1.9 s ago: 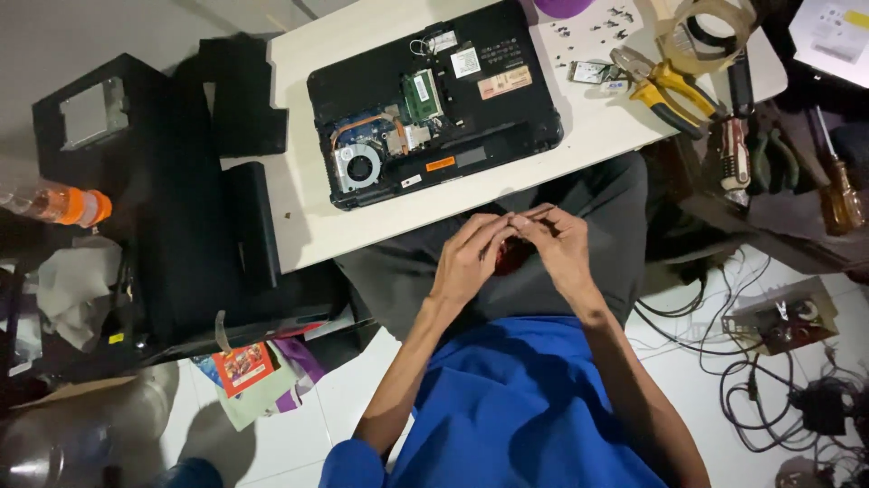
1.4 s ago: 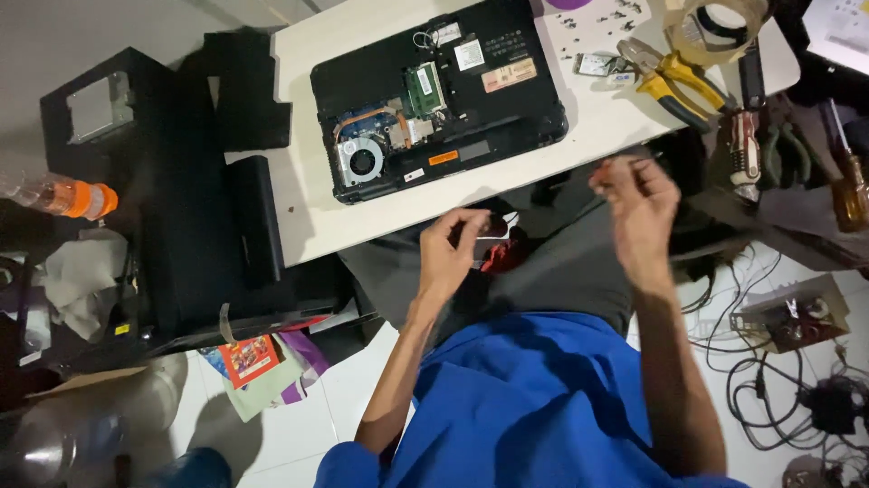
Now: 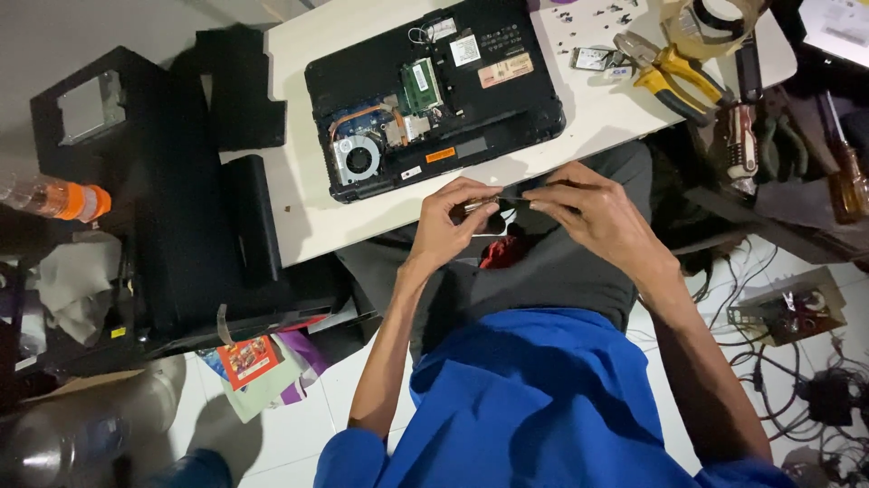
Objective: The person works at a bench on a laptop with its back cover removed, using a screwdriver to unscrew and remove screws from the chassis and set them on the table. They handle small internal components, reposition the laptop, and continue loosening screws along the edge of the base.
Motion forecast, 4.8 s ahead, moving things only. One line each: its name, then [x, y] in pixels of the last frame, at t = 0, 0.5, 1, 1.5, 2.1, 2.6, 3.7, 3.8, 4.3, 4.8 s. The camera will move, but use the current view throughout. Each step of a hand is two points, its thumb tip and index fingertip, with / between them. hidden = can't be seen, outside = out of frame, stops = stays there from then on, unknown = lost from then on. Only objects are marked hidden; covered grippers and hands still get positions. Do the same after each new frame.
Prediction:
small precision screwdriver: [492, 201] [513, 215] [524, 220] [507, 195] [508, 193] [507, 193] [512, 191] stops
left hand: [497, 209]/[501, 193] [502, 221]/[506, 196] [498, 200]/[486, 171] [489, 193]/[488, 152] [486, 187]/[490, 153] [473, 180]/[501, 151] [490, 204]/[487, 153] [478, 182]/[482, 153] [492, 162]/[486, 146] [486, 160]/[486, 148]
right hand: [540, 204]/[526, 198] [527, 218]/[521, 198] [529, 183]/[513, 192] [512, 196]/[504, 187] [515, 192]/[509, 181] [510, 187]/[496, 180] [516, 185]/[499, 179] [517, 184]/[500, 176] [521, 186]/[509, 174] [518, 184]/[504, 170]

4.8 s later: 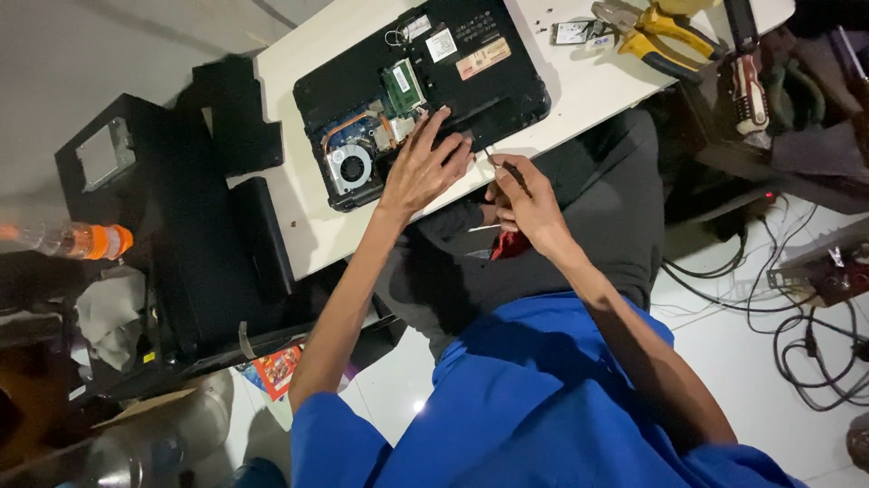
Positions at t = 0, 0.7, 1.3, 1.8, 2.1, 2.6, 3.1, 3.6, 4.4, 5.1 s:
small precision screwdriver: [498, 175] [496, 169] [511, 167] [513, 169] [515, 163] [523, 164] [515, 166] [512, 163] stops
left hand: [471, 150]/[468, 139] [475, 160]/[481, 131] [485, 149]/[494, 128] [482, 152]/[496, 130] [485, 158]/[503, 130] [489, 172]/[506, 130] [467, 163]/[483, 145] [466, 164]/[482, 142] [456, 188]/[475, 143] [464, 168]/[483, 143]
right hand: [503, 171]/[490, 158] [495, 164]/[486, 161] [499, 160]/[493, 175] [505, 165]/[498, 177] [513, 163]/[507, 175] [518, 164]/[509, 174] [510, 162]/[505, 172] stops

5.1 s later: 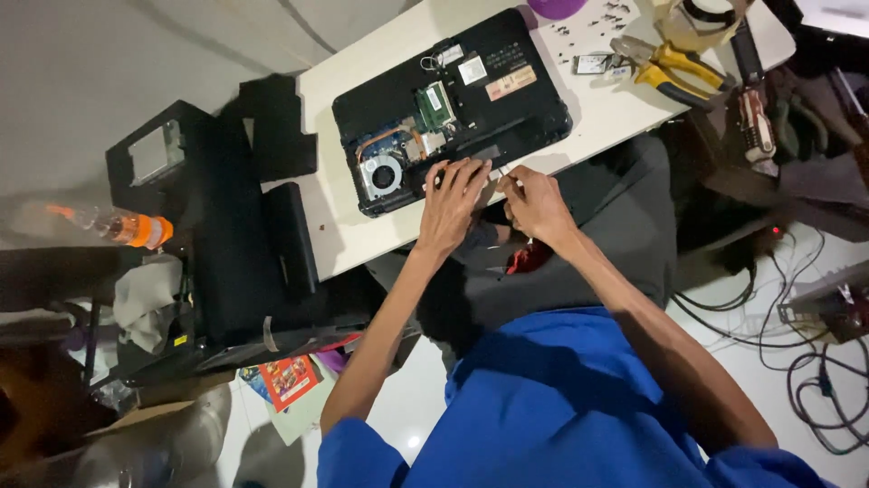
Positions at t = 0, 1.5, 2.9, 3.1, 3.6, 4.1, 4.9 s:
small precision screwdriver: [513, 182] [521, 178] [541, 155] [560, 144] [562, 121] [584, 6] [580, 1]
left hand: [473, 186]/[492, 161] [489, 176]/[513, 151] [494, 205]/[509, 169] [510, 196]/[504, 155] [436, 181]/[412, 151] [427, 178]/[410, 148] [408, 170]/[398, 143]
right hand: [508, 180]/[505, 191] [515, 177]/[512, 184] [543, 155]/[542, 153] [547, 149]/[550, 132] [543, 141]/[552, 114] [595, 27]/[584, 19] [584, 25]/[585, 18]

